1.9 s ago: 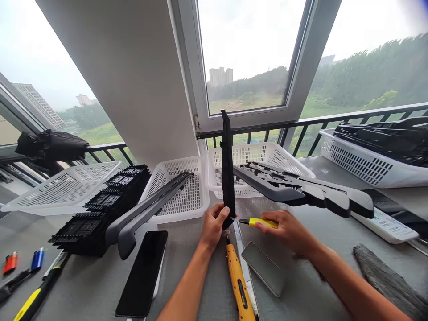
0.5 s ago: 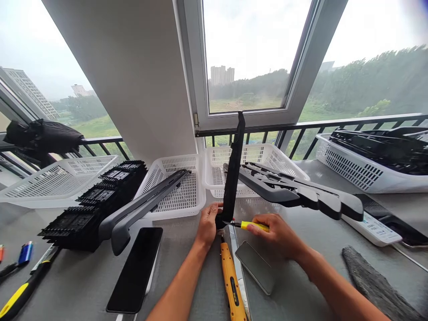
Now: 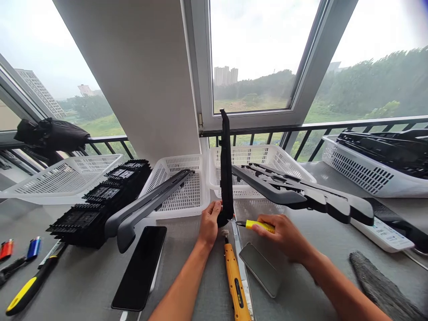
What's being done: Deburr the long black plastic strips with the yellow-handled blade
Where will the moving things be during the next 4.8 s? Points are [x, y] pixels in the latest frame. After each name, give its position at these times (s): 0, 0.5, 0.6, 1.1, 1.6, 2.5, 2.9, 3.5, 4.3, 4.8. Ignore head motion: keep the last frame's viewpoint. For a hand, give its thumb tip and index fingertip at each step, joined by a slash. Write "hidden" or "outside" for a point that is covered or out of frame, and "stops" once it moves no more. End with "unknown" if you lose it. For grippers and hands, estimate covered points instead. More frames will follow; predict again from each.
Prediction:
long black plastic strip: [226, 169] [229, 168] [229, 168] [228, 169] [229, 169] [226, 167] [226, 167] [227, 167] [233, 161] [230, 165]
yellow-handled blade: [256, 226] [256, 225] [255, 228] [257, 227] [250, 221] [252, 216] [253, 215] [257, 212] [256, 216] [257, 223]
left hand: [221, 199]/[228, 204] [227, 202]/[230, 207] [227, 202]/[230, 206] [226, 204]/[228, 206] [239, 215]/[235, 203] [241, 214]/[235, 204] [241, 214]/[235, 204] [240, 213]/[235, 202] [235, 208]/[233, 196] [226, 202]/[229, 195]
right hand: [250, 224]/[265, 236] [249, 225]/[263, 236] [249, 226]/[263, 236] [251, 224]/[264, 235] [248, 219]/[259, 234] [251, 216]/[263, 231] [250, 216]/[261, 232] [254, 214]/[264, 230] [253, 216]/[262, 230] [252, 222]/[265, 234]

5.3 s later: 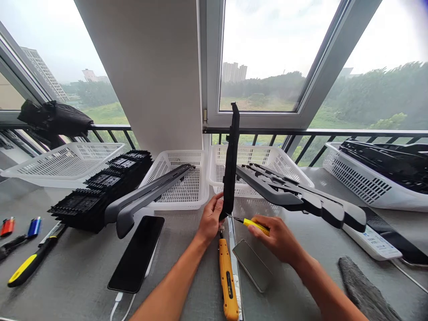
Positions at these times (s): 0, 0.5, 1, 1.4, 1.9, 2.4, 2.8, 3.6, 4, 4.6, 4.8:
long black plastic strip: [231, 162] [228, 165] [235, 163] [240, 166] [234, 168] [231, 168] [231, 168] [230, 172] stops
left hand: [226, 198]/[228, 194] [237, 221]/[231, 207] [233, 222]/[229, 212] [232, 224]/[229, 214] [233, 223]/[228, 214] [232, 222]/[227, 213] [231, 221]/[226, 213] [235, 223]/[226, 213] stops
right hand: [246, 225]/[259, 236] [249, 218]/[258, 231] [250, 217]/[249, 228] [248, 219]/[260, 236] [246, 225]/[251, 236] [243, 225]/[258, 236] stops

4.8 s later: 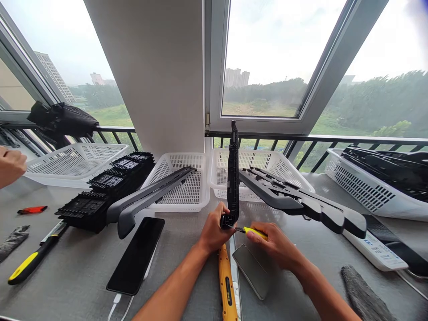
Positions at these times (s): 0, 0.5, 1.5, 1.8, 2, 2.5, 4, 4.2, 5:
long black plastic strip: [233, 175] [234, 174] [236, 172] [236, 171] [236, 172] [238, 171] [242, 172] stops
right hand: [244, 231]/[261, 242] [244, 228]/[262, 241] [247, 225]/[266, 238] [247, 225]/[264, 240] [246, 226]/[264, 241] [246, 226]/[264, 241] [249, 226]/[267, 241] stops

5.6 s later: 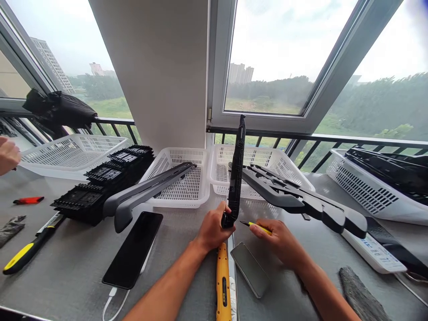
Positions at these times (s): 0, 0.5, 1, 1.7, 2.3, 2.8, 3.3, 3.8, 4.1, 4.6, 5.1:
right hand: [248, 224]/[266, 238] [248, 224]/[263, 237] [249, 225]/[266, 237] [247, 226]/[264, 238] [244, 231]/[262, 241] [243, 231]/[260, 242] [245, 231]/[263, 242] [245, 230]/[258, 243] [252, 225]/[268, 238] stops

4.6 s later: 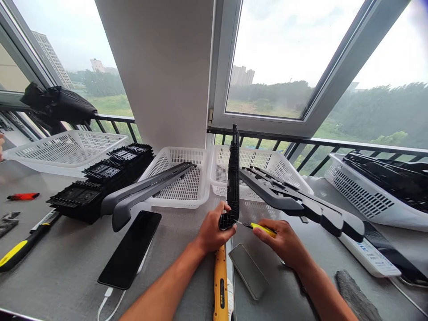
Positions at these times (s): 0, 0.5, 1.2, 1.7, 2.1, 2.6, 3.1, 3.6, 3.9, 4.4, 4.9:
long black plastic strip: [233, 178] [233, 178] [238, 178] [233, 175] [233, 175] [238, 175] [238, 176] [239, 179] [245, 179] [242, 176] [239, 174]
yellow-handled blade: [259, 228] [258, 230] [258, 221] [257, 227] [259, 222] [256, 223] [257, 221] [259, 220] [260, 219] [250, 222] [255, 217]
left hand: [235, 228]/[229, 217] [234, 228]/[230, 219] [233, 230]/[232, 221] [230, 226]/[224, 216] [231, 224]/[224, 215] [233, 217]/[224, 217] [230, 211]/[223, 217] [229, 208]/[223, 218] [229, 212]/[225, 219] stops
right hand: [250, 228]/[265, 241] [249, 228]/[263, 242] [254, 218]/[264, 239] [249, 222]/[260, 240] [252, 219]/[264, 237] [249, 219]/[257, 236] [252, 215]/[262, 235] [253, 215]/[265, 234] [254, 214]/[264, 235] [247, 217]/[252, 236] [254, 215]/[256, 232]

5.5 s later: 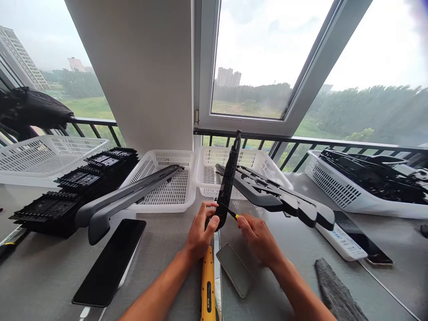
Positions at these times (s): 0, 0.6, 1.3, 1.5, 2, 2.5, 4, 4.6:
long black plastic strip: [227, 182] [227, 183] [224, 192] [224, 194] [223, 199] [228, 203] [222, 205] [220, 211]
left hand: [219, 215]/[219, 209] [217, 222]/[227, 203] [224, 218]/[221, 214] [219, 223]/[219, 216] [224, 221]/[224, 220] [224, 230]/[225, 231] [218, 213]/[223, 218] [218, 212]/[218, 221]

